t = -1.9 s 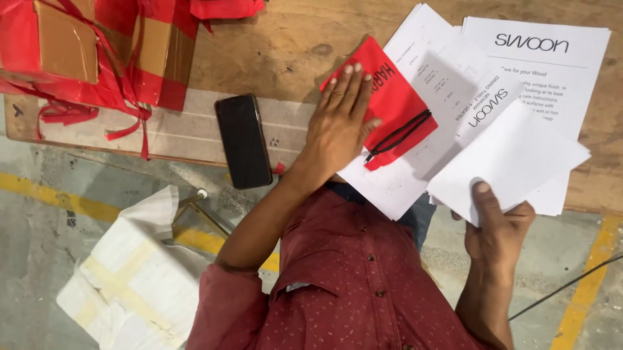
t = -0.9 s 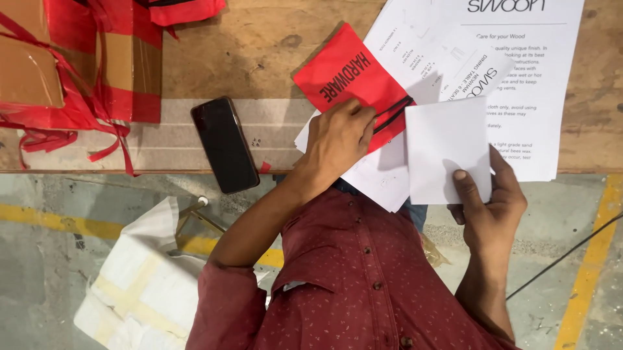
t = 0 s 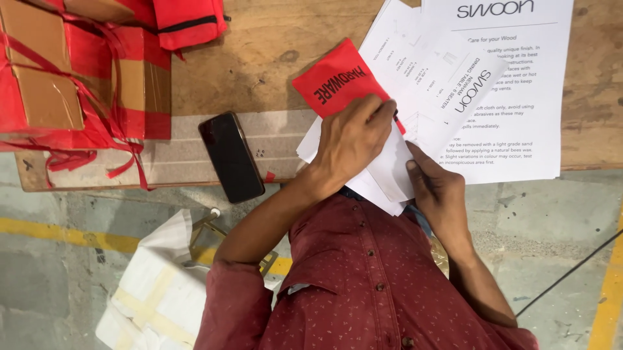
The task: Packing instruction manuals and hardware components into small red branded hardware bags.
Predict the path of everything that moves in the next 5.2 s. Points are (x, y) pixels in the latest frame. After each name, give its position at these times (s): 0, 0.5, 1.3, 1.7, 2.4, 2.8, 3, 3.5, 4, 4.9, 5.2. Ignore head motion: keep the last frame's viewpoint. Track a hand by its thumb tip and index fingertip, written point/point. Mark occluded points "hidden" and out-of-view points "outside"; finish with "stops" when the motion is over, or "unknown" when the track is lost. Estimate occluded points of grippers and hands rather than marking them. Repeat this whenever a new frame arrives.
red HARDWARE zip pouch: (347, 89) (347, 95) (353, 104) (360, 105) (363, 110) (366, 112) (366, 114) (367, 113) (362, 117) (309, 99) (160, 51)
folded white paper: (391, 163) (390, 157) (400, 146) (410, 139) hidden hidden hidden hidden hidden hidden hidden
left hand: (385, 119)/(390, 103) (380, 132)/(388, 117) (373, 152)/(384, 135) (376, 157)/(386, 140) (367, 143)/(386, 118) (365, 141)/(378, 114) (349, 146)/(356, 125) (370, 178)/(362, 139) (360, 175)/(357, 150) (340, 146)/(340, 131) (220, 44)/(192, 11)
right hand: (412, 166)/(412, 145) (407, 142)/(411, 139) (402, 143)/(403, 139) (407, 141)/(408, 142) (408, 141)/(421, 134) (363, 182)/(368, 163) (373, 178)/(372, 162) (381, 174)/(380, 168) (449, 120)/(456, 109) (406, 136)/(408, 92) (398, 133)/(408, 106)

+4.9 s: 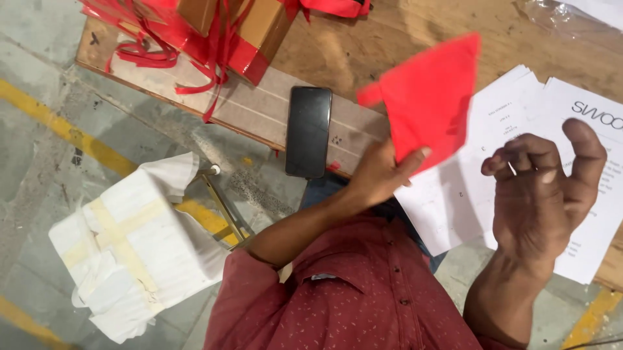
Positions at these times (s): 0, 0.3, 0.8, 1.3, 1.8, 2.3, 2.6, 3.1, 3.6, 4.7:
red HARDWARE zip pouch: (428, 102) outside outside outside stops
assembly instruction sheet: (477, 160) (477, 160) (477, 160) (466, 141) (467, 145) (480, 134) (495, 132) (497, 146) (488, 148) (495, 154)
Swoon wood care sheet: (579, 175) (579, 175) (579, 175) (579, 175) (579, 175) (579, 175) (579, 175) (579, 175) (562, 193) (579, 201)
stack of assembly instruction sheets: (477, 160) (477, 160) (477, 160) (470, 140) (470, 123) stops
left hand: (429, 157)/(427, 144) (378, 13)/outside outside (440, 257)/(472, 215) (432, 233)/(461, 203) (501, 217)/(507, 158) (488, 177)/(496, 129) (494, 154)/(485, 156) (490, 158)/(478, 158) (497, 155)/(481, 160)
right hand: (546, 173)/(561, 136) (509, 169)/(527, 150) (508, 189)/(520, 169) (542, 175)/(589, 173) (567, 171)/(570, 173) (544, 161)/(543, 160) (555, 157)/(547, 152) outside (542, 251)/(602, 261) (614, 268)/(618, 266)

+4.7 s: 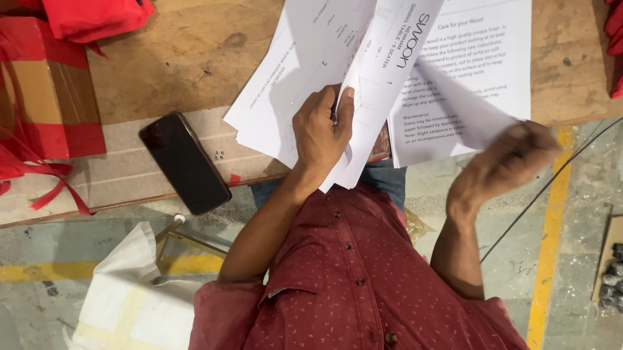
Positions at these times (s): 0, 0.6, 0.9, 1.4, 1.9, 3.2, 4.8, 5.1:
assembly instruction sheet: (365, 78) (277, 68) (293, 83) (348, 75) (361, 66) (351, 74) (349, 204) (363, 105)
Swoon wood care sheet: (462, 78) (387, 73) (382, 82) (401, 101) (398, 114) (405, 116) (380, 138) hidden
left hand: (350, 91)/(343, 103) (299, 100)/(245, 75) (328, 105)/(328, 64) (410, 107)/(391, 38) (410, 128)/(379, 46) (344, 179)/(340, 146) (283, 98)/outside (279, 103)/(271, 80)
right hand: (519, 130)/(521, 127) (370, 153)/(358, 157) (349, 186)/(334, 168) (409, 141)/(450, 117) (429, 124)/(433, 115) (441, 116)/(446, 106) unknown

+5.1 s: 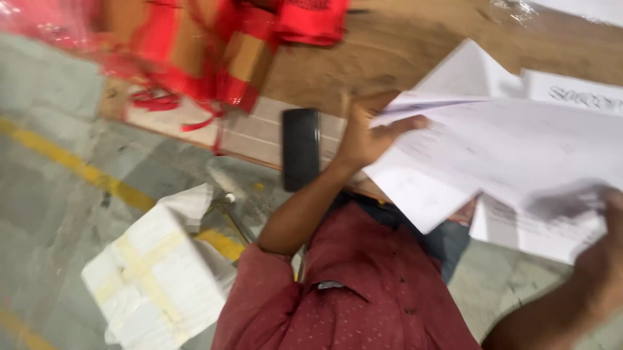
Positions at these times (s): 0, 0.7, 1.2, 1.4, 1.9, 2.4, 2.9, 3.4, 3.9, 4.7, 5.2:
assembly instruction sheet: (506, 151) (522, 119) (512, 145) (522, 121) (528, 105) (524, 153) (508, 169) (478, 186) (488, 192) (494, 182) (488, 197)
Swoon wood care sheet: hidden hidden hidden hidden (532, 110) (524, 153) (508, 169) (478, 186) (488, 192) (494, 182) (492, 217)
left hand: (425, 131)/(428, 114) (408, 117)/(394, 92) (403, 121)/(391, 110) (396, 125)/(397, 119) (457, 153)/(477, 122) (447, 143)/(464, 139) (449, 137)/(466, 130) (454, 136)/(472, 119) (473, 153)/(488, 126) (464, 143)/(468, 114) (451, 167)/(478, 133)

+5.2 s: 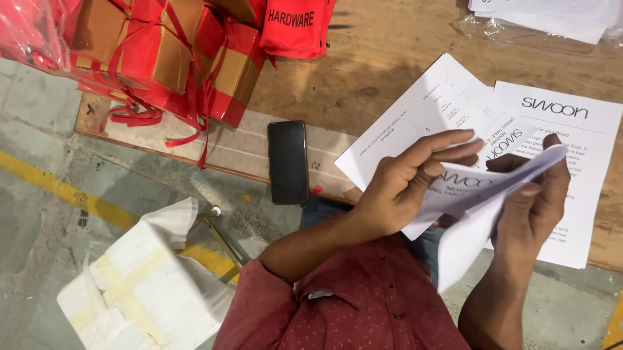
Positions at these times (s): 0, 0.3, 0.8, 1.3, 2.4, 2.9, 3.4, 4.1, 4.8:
assembly instruction sheet: (472, 199) (477, 193) (490, 187) (489, 181) (453, 210) (466, 235) (466, 208) (472, 192) (477, 200)
Swoon wood care sheet: (477, 219) (476, 202) (490, 187) (489, 181) (440, 224) (470, 274) (457, 230) (470, 201) (477, 200)
left hand: (439, 171)/(463, 138) (426, 189)/(461, 146) (445, 185)/(462, 156) (436, 184)/(455, 153) (426, 160)/(451, 133) (448, 162)/(479, 151) (443, 171)/(477, 138) (444, 165)/(463, 136) (443, 171)/(462, 155)
right hand: (526, 181)/(547, 147) (488, 176)/(557, 147) (472, 181)/(572, 167) (467, 180)/(564, 163) (552, 232)/(532, 225) (524, 272)/(477, 250) (527, 215)/(525, 209) (519, 200)/(539, 196) (511, 201)/(527, 196)

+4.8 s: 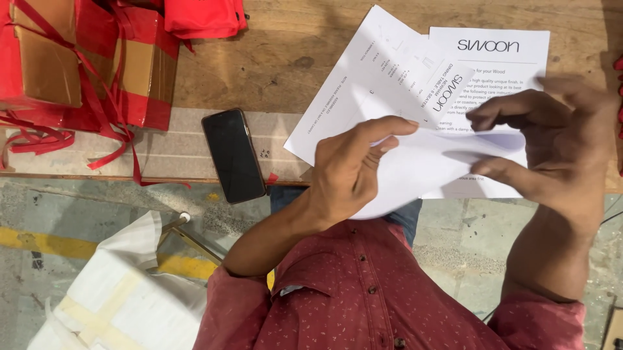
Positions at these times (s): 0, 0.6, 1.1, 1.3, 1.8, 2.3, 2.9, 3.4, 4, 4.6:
assembly instruction sheet: (428, 167) (420, 163) (419, 165) (418, 172) (400, 165) (445, 151) (421, 198) (412, 179) (399, 201) (470, 196)
Swoon wood care sheet: (428, 167) (420, 163) (419, 165) (418, 172) (400, 165) (445, 151) (421, 198) (412, 179) (399, 201) (470, 196)
left hand: (391, 141)/(405, 121) (375, 127)/(387, 104) (432, 145)/(459, 141) (408, 144)/(420, 154) (368, 124)/(369, 134) (388, 140)/(399, 137) (357, 169)/(378, 179) (346, 176)/(369, 172) (367, 207)/(374, 202) (356, 166)/(358, 159)
right hand: (464, 158)/(479, 149) (488, 150)/(471, 165) (415, 171)/(415, 169) (416, 183)/(416, 179) (433, 190)/(436, 189) (484, 151)/(498, 139) (459, 170)/(456, 169) (446, 183)/(439, 176) (410, 192)/(427, 178) (491, 198)/(499, 201)

